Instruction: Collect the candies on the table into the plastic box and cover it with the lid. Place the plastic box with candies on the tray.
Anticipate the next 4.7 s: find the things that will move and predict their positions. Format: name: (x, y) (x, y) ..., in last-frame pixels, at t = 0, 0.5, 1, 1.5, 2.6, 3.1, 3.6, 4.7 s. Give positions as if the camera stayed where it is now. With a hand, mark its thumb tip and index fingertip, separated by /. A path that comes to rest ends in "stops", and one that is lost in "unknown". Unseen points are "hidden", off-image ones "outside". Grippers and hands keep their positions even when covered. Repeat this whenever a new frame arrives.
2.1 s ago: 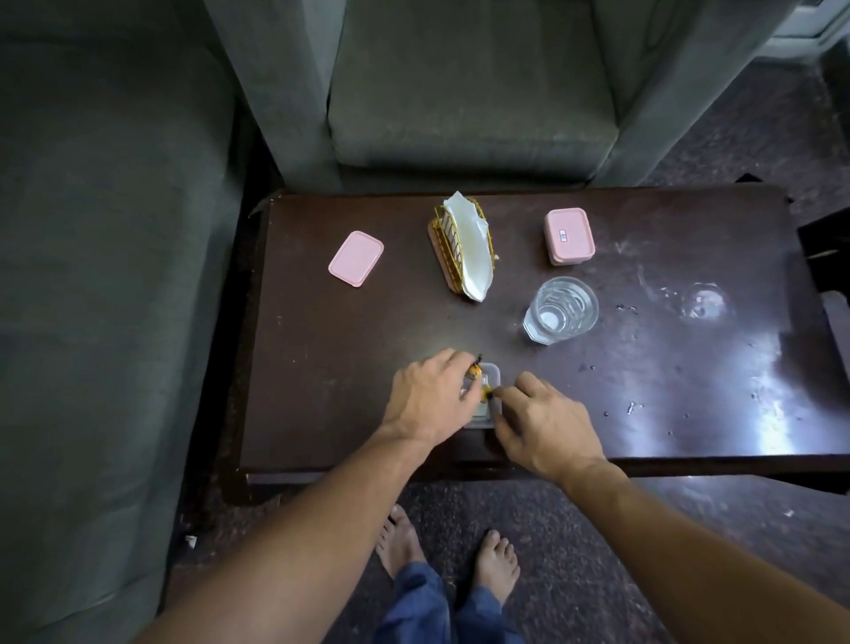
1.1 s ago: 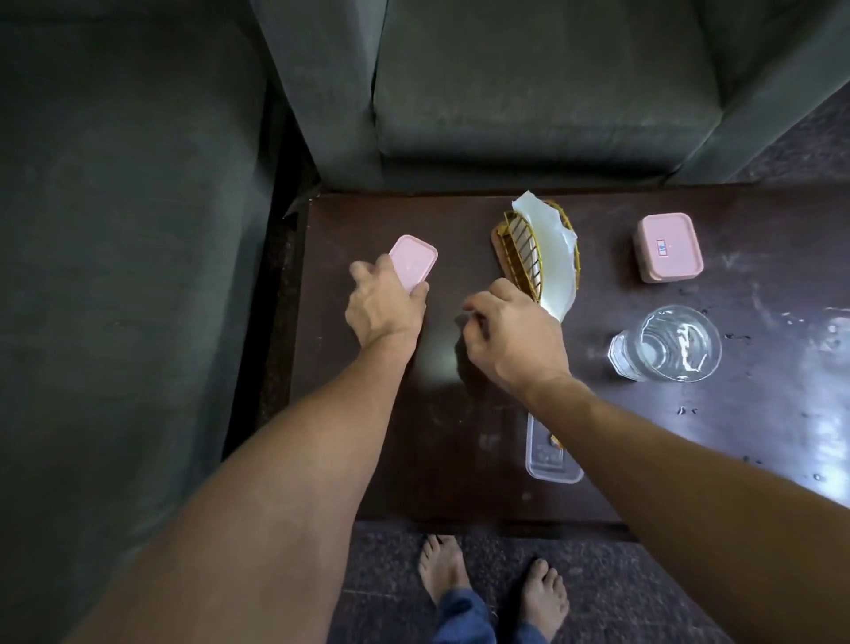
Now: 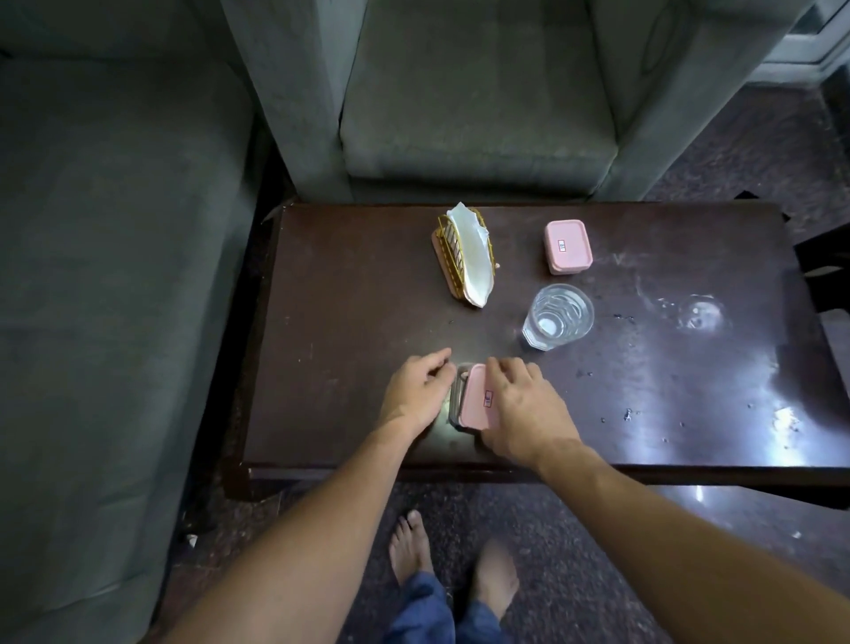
pink plastic lid: (477, 397) (464, 389) (461, 386) (462, 390) (484, 345) (500, 338) (648, 147) outside
clear plastic box: (460, 397) (461, 394) (461, 392) (462, 397) (484, 349) (500, 341) (646, 151) outside
closed pink container: (567, 246) (567, 246) (567, 246) (567, 246) (571, 241) (583, 238) (817, 160) outside
left hand: (450, 364)/(451, 349) (450, 367)/(453, 354) (453, 365)/(458, 366) (458, 364)/(460, 377) (488, 336)/(435, 330) (507, 333)/(480, 344) (632, 113)/(581, 168) outside
right hand: (484, 434)/(491, 359) (473, 421)/(469, 357) (481, 419)/(467, 357) (480, 408)/(463, 345) (581, 238)/(596, 229) (570, 258)/(595, 256) (798, 186)/(833, 180) outside

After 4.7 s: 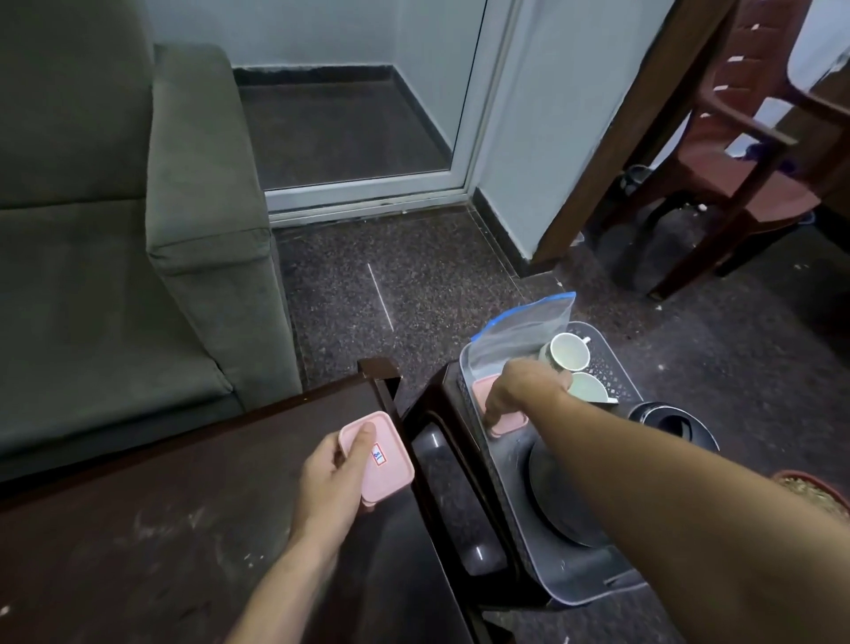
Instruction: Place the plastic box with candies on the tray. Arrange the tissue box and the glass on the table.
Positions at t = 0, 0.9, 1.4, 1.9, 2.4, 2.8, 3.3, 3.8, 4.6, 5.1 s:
pink plastic lid: (377, 457) (461, 398) (511, 371) (494, 374) (497, 373) (494, 375) (499, 388) hidden hidden hidden
clear plastic box: (376, 465) (461, 404) (514, 377) (494, 382) (497, 378) (494, 381) (501, 395) hidden hidden hidden
left hand: (367, 429)/(373, 446) (446, 368)/(443, 386) (482, 342)/(479, 355) (461, 361)/(476, 384) (459, 356)/(466, 388) (458, 359)/(465, 385) (338, 381)/(345, 380) outside outside outside
right hand: (483, 426)/(506, 393) (499, 375)/(513, 372) (491, 399)/(527, 383) (491, 407)/(513, 387) (470, 405)/(515, 387) (463, 410)/(512, 385) (407, 371)/(427, 359) outside outside outside

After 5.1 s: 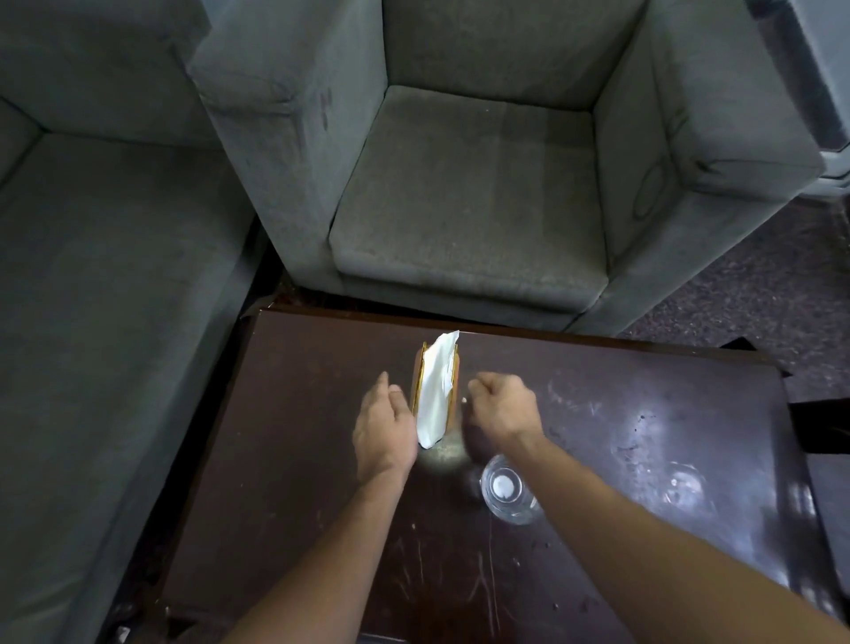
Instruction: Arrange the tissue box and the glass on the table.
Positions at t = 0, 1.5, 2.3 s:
clear drinking glass: (511, 489) (542, 417) (545, 406)
left hand: (390, 389)/(381, 372) (536, 452)/(527, 390) (532, 435)/(509, 365)
right hand: (476, 384)/(466, 391) (545, 456)/(546, 398) (563, 444)/(576, 375)

